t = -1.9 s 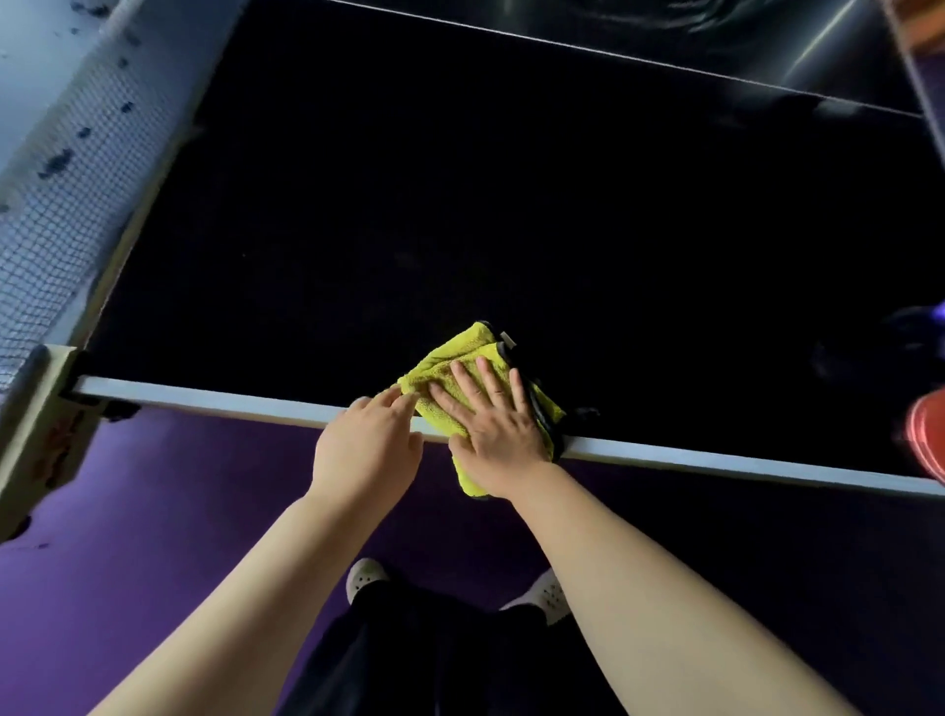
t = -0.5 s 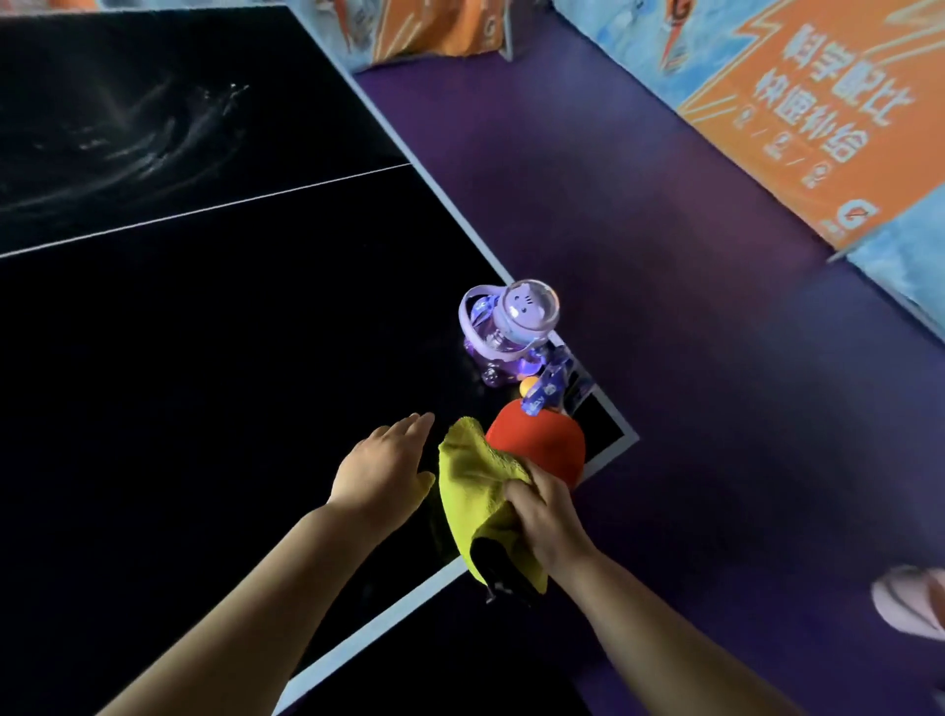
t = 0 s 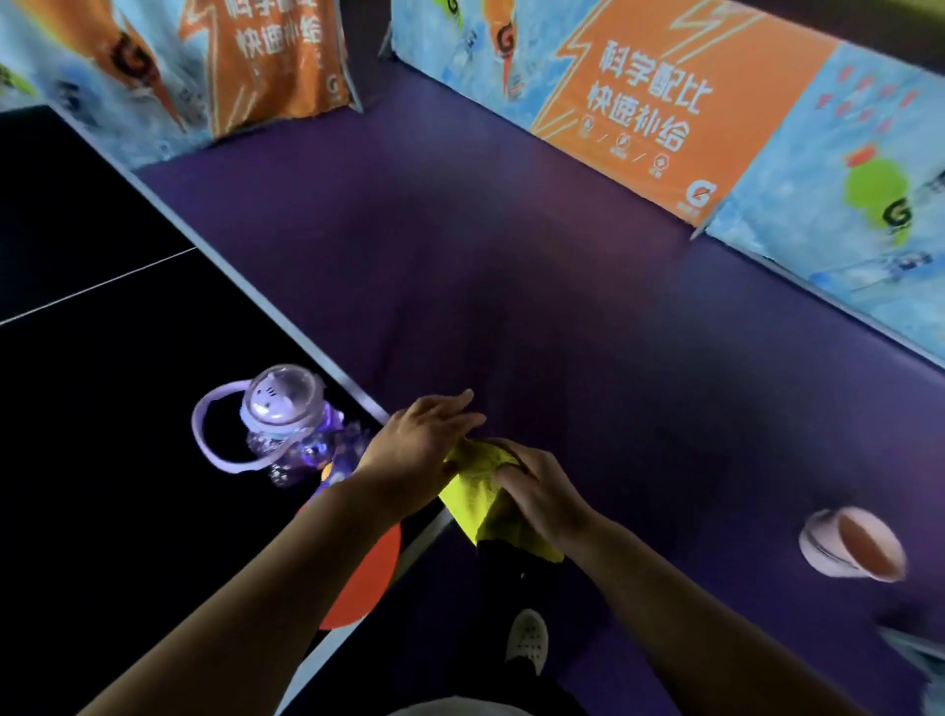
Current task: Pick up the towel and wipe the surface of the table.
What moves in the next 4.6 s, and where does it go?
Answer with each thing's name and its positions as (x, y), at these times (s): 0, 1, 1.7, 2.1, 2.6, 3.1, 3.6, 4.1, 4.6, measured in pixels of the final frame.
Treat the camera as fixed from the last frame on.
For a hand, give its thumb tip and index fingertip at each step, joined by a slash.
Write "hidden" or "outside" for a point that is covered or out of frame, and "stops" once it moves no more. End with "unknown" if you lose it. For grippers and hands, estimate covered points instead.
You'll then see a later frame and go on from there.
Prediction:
yellow-green towel: (487, 499) (507, 270) (342, 228) (264, 242) (88, 237) (126, 317) (159, 347) (163, 285) (109, 228)
left hand: (462, 459)/(483, 408) (511, 236)/(499, 225) (323, 185)/(314, 184) (236, 203)/(219, 201) (69, 216)/(44, 204) (110, 306)/(86, 304) (174, 331)/(156, 339) (128, 274)/(117, 281) (120, 240)/(107, 245)
right hand: (493, 471)/(465, 452) (521, 258)/(518, 246) (358, 181)/(366, 173) (266, 190)/(269, 183) (97, 176)/(98, 180) (157, 293)/(104, 312) (198, 323)/(179, 351) (181, 254)/(161, 273) (111, 220)/(76, 228)

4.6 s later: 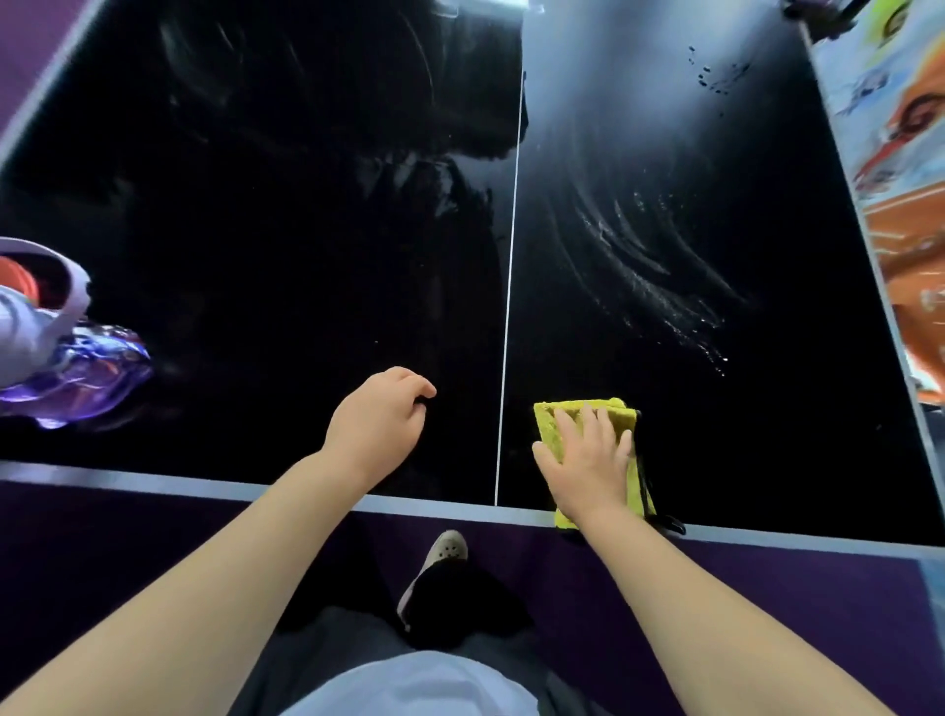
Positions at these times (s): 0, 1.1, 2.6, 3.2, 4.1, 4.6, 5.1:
purple water bottle with strap: (56, 354) (27, 343) (395, 412) (446, 417) stops
stacked pair of red table tennis paddles: (15, 283) (15, 283) (15, 283) (15, 283) (15, 283) outside (27, 318)
orange table tennis ball: hidden outside hidden (364, 416) (374, 418) stops
left hand: (419, 394)/(433, 383) outside (299, 425)/(295, 393) (359, 422)/(336, 395) (143, 401)/(93, 351) outside outside
right hand: (539, 439)/(557, 405) outside (349, 444)/(399, 356) (407, 448)/(463, 350) (238, 397)/(215, 357) (76, 414)/(46, 397) (163, 443)/(156, 438)

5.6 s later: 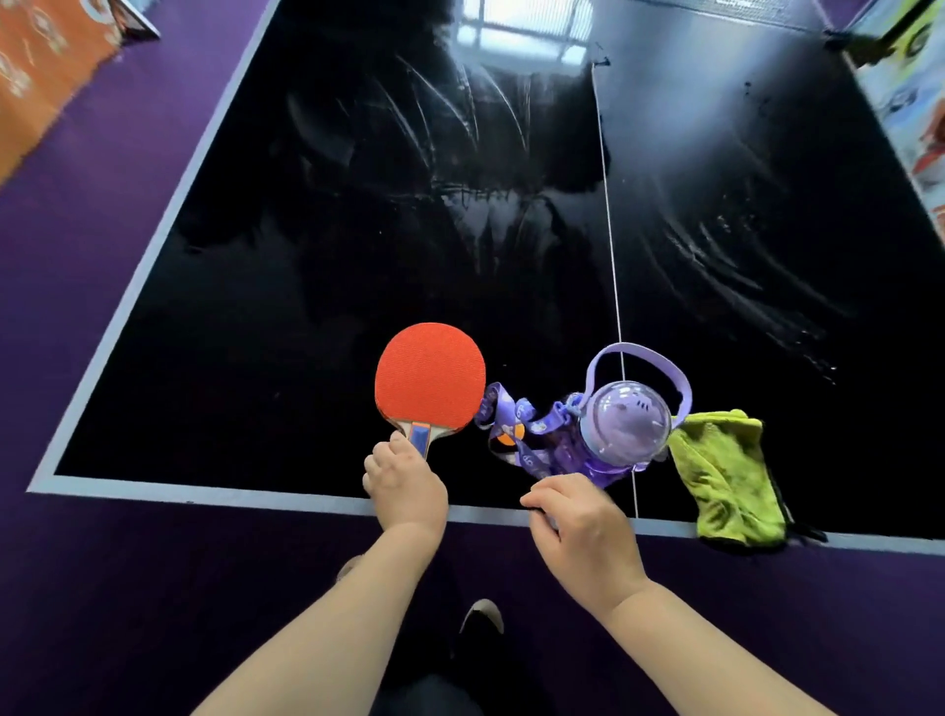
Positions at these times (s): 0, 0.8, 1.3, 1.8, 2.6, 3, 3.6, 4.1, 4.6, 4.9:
yellow-green towel: (728, 478) (728, 478) (722, 469) (669, 536) (363, 466) (362, 436) (351, 265) (298, 391) (253, 448) (278, 344)
stacked pair of red table tennis paddles: (430, 385) (486, 394) (386, 364) stops
left hand: (409, 473)/(399, 444) (522, 504)/(480, 445) (540, 514)/(522, 441) (457, 508)/(443, 443) (190, 484)/(190, 425) (247, 413)/(248, 365) (227, 364)/(230, 326) (171, 434)/(182, 388) (117, 468)/(136, 422) (138, 409)/(151, 362)
right hand: (538, 517)/(527, 507) (697, 525)/(686, 501) (696, 500)/(711, 468) (666, 566)/(676, 548) (299, 478)/(360, 440) (294, 427)/(357, 396) (311, 264)/(320, 230) (255, 407)/(243, 361) (185, 454)/(207, 402) (213, 338)/(250, 301)

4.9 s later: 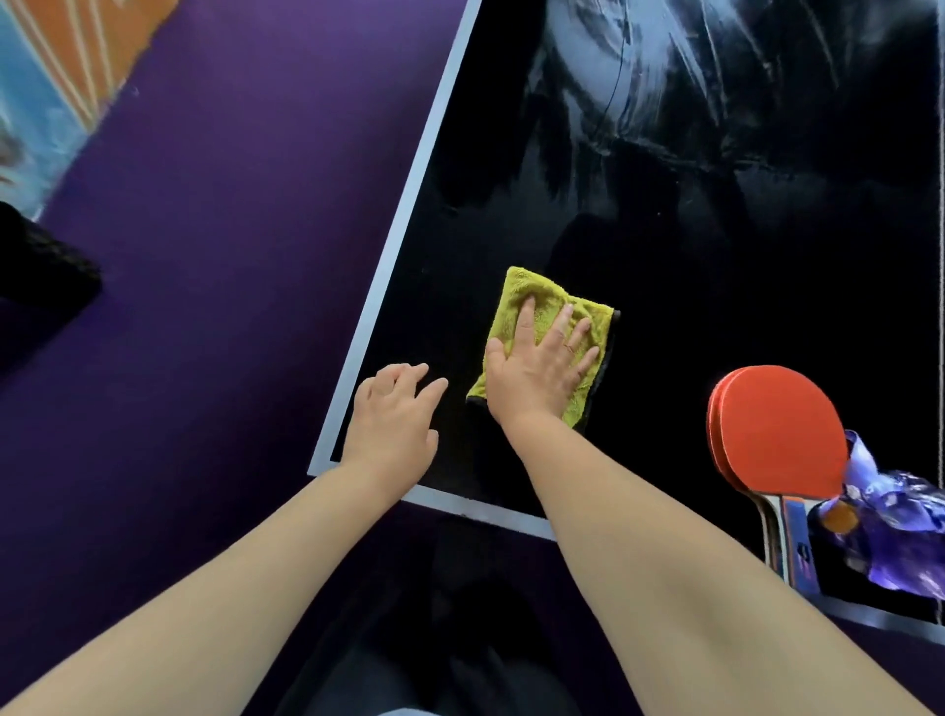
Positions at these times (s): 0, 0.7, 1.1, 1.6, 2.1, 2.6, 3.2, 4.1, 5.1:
yellow-green towel: (543, 347) (551, 167) (482, 309) (430, 433) (462, 241) (456, 139) (377, 354) (617, 478) (575, 306)
left hand: (433, 417)/(443, 363) (461, 344)/(435, 257) (401, 377)/(379, 290) (306, 441)/(289, 369) (357, 361)/(324, 288) (368, 350)/(327, 278) (261, 406)/(236, 348) (414, 447)/(442, 384) (447, 355)/(449, 286)
right hand: (494, 338)/(533, 298) (516, 176)/(520, 133) (450, 328)/(438, 278) (382, 426)/(425, 381) (421, 230)/(465, 202) (419, 149)/(432, 105) (338, 376)/(327, 319) (585, 469)/(616, 423) (542, 302)/(561, 255)

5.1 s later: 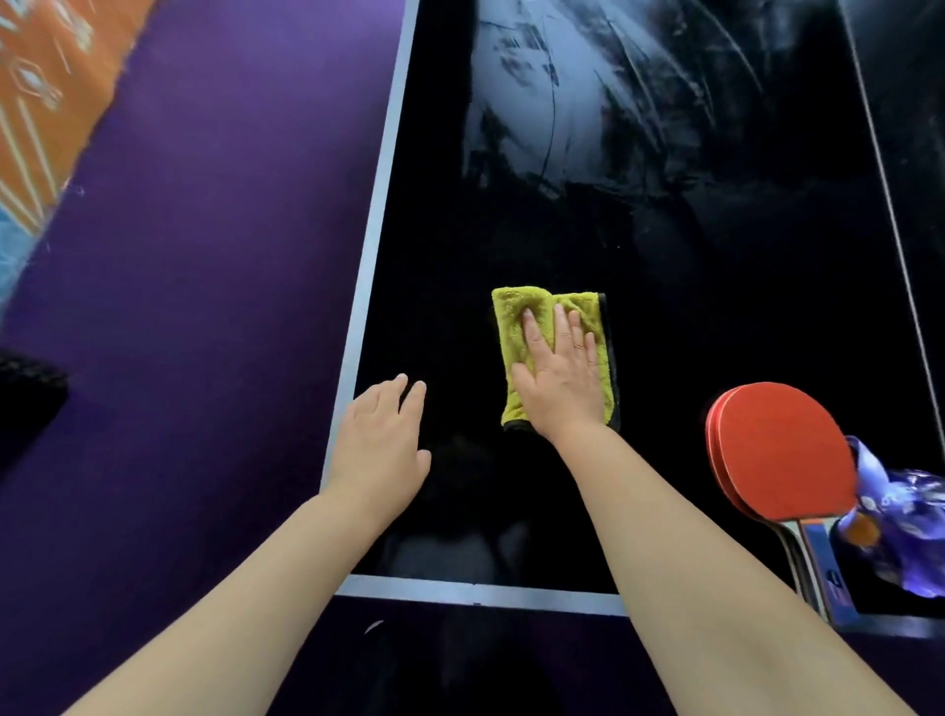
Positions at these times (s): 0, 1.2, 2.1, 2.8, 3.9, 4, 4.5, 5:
yellow-green towel: (554, 357) (422, 257) (565, 543) outside outside outside outside outside
left hand: (431, 436)/(421, 364) (453, 430)/(402, 348) (315, 632)/(310, 583) outside outside outside outside outside
right hand: (519, 358)/(531, 307) (397, 283)/(372, 234) (529, 540)/(551, 484) outside outside outside outside outside

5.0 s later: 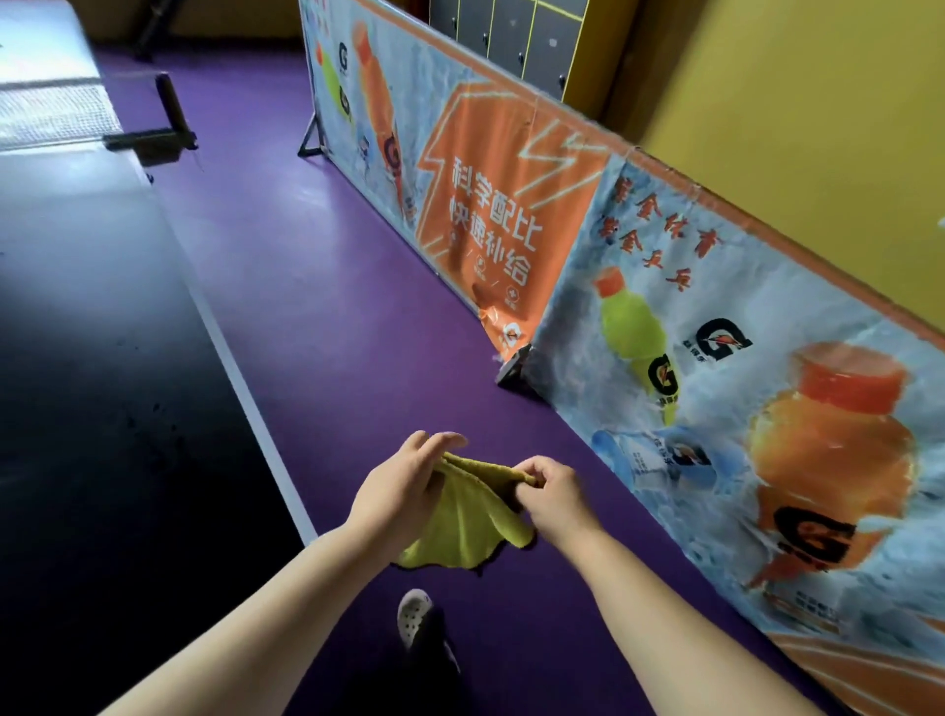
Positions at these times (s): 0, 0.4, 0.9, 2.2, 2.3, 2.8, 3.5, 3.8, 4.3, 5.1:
yellow-green towel: (465, 514) (488, 350) (387, 288) (248, 588) (237, 592) (114, 678) outside outside outside (161, 545)
left hand: (437, 473)/(464, 443) (464, 319)/(486, 314) (347, 277)/(359, 262) (274, 664)/(261, 684) (280, 683)/(264, 704) outside outside outside outside (277, 535)/(245, 585)
right hand: (523, 493)/(510, 488) (501, 356)/(510, 357) (423, 277)/(412, 271) (261, 585)/(193, 659) (297, 590)/(254, 662) (163, 701)/outside outside outside outside (216, 554)/(179, 612)

